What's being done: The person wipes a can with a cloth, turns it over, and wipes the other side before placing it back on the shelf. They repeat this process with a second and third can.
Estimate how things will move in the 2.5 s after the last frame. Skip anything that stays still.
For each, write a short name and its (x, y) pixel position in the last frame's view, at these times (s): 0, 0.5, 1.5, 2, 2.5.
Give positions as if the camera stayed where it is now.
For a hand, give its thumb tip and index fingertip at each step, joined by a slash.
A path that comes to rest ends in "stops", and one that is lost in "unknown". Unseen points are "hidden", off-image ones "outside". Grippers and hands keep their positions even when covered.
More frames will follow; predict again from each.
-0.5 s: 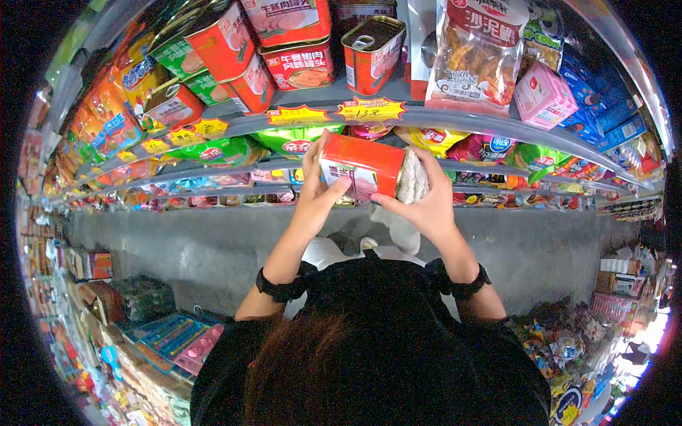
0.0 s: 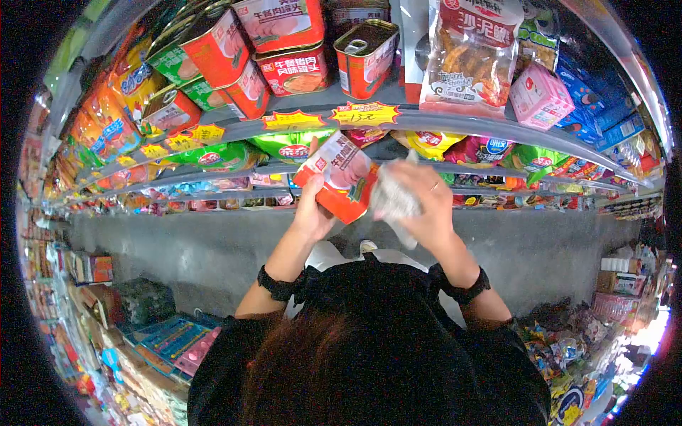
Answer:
red luncheon meat can: (339, 176) (349, 198) (350, 196) (356, 193) (334, 173)
gray-white cloth: (395, 197) (393, 193) (414, 186) (410, 185) (404, 214)
left hand: (318, 173)/(321, 140) (339, 213)/(350, 183) (322, 181)/(344, 167) (322, 170)/(351, 165) (303, 157)/(327, 151)
right hand: (379, 217)/(389, 171) (377, 162)/(387, 136) (406, 172)/(420, 144) (403, 171)/(411, 145) (402, 218)/(397, 186)

